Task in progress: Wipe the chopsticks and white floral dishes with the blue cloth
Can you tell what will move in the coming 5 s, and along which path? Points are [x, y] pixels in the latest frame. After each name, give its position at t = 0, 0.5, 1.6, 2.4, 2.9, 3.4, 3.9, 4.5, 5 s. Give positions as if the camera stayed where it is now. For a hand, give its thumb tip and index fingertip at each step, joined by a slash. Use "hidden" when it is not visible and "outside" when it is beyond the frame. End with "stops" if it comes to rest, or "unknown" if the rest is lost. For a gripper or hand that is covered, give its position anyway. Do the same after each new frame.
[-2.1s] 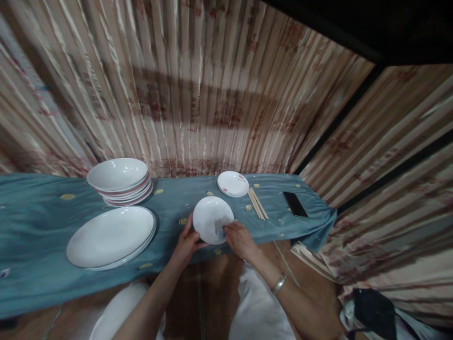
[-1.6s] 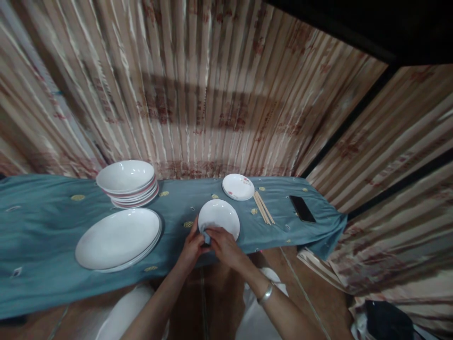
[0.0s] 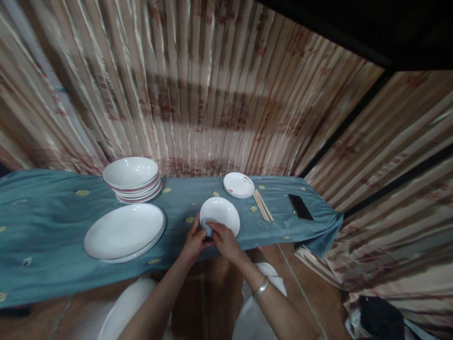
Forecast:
blue cloth: [209, 228] [200, 213] [234, 222] [206, 217] [228, 215] [213, 234] [208, 213] [224, 220] [217, 233]
right hand: [214, 233]/[204, 224] [205, 216]/[197, 207] [238, 226]/[236, 219] [210, 224]/[205, 213] [230, 220]/[227, 212] [220, 243]/[214, 233] [208, 218]/[205, 209] [227, 223]/[224, 223] [220, 233]/[214, 230]

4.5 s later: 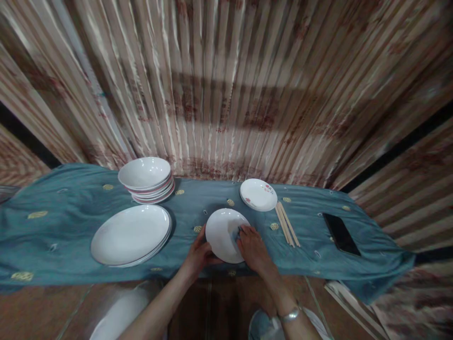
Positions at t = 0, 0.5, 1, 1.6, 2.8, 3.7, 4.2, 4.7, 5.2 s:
blue cloth: [236, 234] [225, 250] [225, 219] [237, 236] [219, 231] [241, 225] [242, 235] [224, 257] [216, 242]
left hand: [216, 242]/[206, 225] [218, 243]/[207, 224] [219, 246]/[209, 221] [219, 244]/[208, 222] [221, 251]/[211, 222] [217, 256]/[204, 230] [214, 249]/[200, 224] [216, 247]/[202, 223] [217, 248]/[213, 224]
right hand: [239, 238]/[236, 238] [228, 252]/[222, 246] [225, 218]/[222, 212] [241, 237]/[238, 235] [224, 233]/[219, 218] [243, 224]/[243, 221] [246, 238]/[244, 232] [227, 258]/[221, 256] [215, 244]/[213, 227]

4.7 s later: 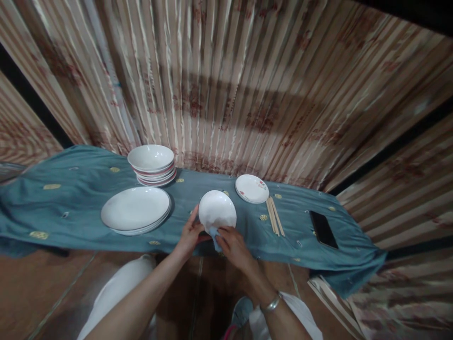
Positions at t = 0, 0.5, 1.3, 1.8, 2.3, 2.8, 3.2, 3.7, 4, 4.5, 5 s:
small white dish: [217, 213] [224, 216] [222, 210] [219, 226] [222, 220] [224, 212] [217, 216] [213, 214] [210, 215] [211, 215] [223, 213]
blue cloth: [215, 236] [209, 222] [218, 217] [234, 222] [245, 200] [212, 207] [221, 199] [229, 207] [224, 215] [212, 225] [211, 205]
left hand: [208, 225]/[198, 206] [210, 225]/[207, 207] [207, 223]/[202, 205] [208, 228]/[207, 208] [219, 230]/[215, 220] [214, 220]/[213, 215] [208, 212]/[213, 211] [199, 207]/[203, 208] [195, 209]/[202, 207] [195, 210]/[202, 208] [204, 209]/[207, 205]
right hand: [217, 237]/[212, 235] [208, 223]/[207, 210] [219, 221]/[215, 215] [229, 224]/[223, 219] [245, 205]/[245, 194] [211, 220]/[206, 201] [224, 206]/[222, 191] [230, 210]/[234, 197] [223, 220]/[231, 207] [209, 238]/[206, 221] [211, 216]/[210, 198]

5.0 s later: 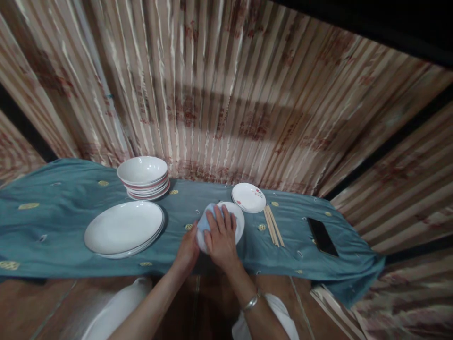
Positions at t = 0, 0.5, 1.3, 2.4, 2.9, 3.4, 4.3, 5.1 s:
small white dish: [221, 227] [215, 227] [212, 233] [221, 230] [224, 236] stops
blue cloth: [208, 219] [233, 216] [227, 230] [210, 229] [210, 222] [233, 214] [217, 246] [222, 226]
left hand: [200, 223]/[204, 219] [197, 221]/[203, 220] [197, 228]/[201, 222] [205, 225]/[209, 222] [217, 240]/[217, 223] [215, 239]/[214, 222] [211, 235]/[210, 226] [217, 238]/[214, 222]
right hand: [208, 231]/[207, 211] [235, 215]/[235, 205] [229, 237]/[231, 223] [213, 233]/[212, 216] [216, 224]/[209, 212] [235, 214]/[231, 212] [220, 249]/[220, 229] [224, 225]/[226, 211]

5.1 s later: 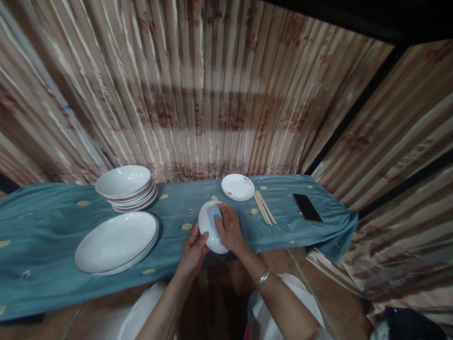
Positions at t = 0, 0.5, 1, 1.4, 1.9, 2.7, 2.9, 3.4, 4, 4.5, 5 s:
small white dish: [217, 227] [213, 228] [203, 227] [207, 221] [206, 224] [204, 229] [202, 229] [199, 228] [201, 226] [203, 226] [205, 224]
blue cloth: [216, 219] [225, 226] [207, 245] [202, 235] [195, 218] [216, 211] [215, 216] [203, 233] [194, 235] [196, 229] [192, 230]
left hand: [212, 231]/[207, 217] [206, 230]/[202, 223] [195, 228]/[191, 218] [199, 230]/[196, 217] unknown
right hand: [218, 218]/[217, 205] [228, 227]/[227, 217] [215, 250]/[209, 231] [207, 241]/[203, 221] [196, 222]/[193, 207] [218, 207]/[215, 215] [219, 212]/[215, 215] [204, 240]/[207, 221] [195, 247]/[192, 227] [198, 232]/[196, 213] [195, 234]/[189, 217]

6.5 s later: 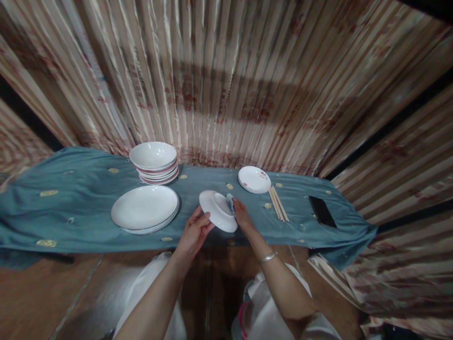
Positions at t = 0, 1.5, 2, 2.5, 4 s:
small white dish: [218, 211] [223, 195] [237, 198] [232, 201] [234, 207]
blue cloth: [231, 202] [229, 202] [244, 197] [256, 193] [217, 203]
left hand: [212, 212]/[210, 204] [217, 208]/[216, 202] [220, 207]/[220, 205] [226, 213]/[222, 205] [226, 218]/[213, 201]
right hand: [234, 198]/[227, 201] [236, 209]/[230, 190] unknown

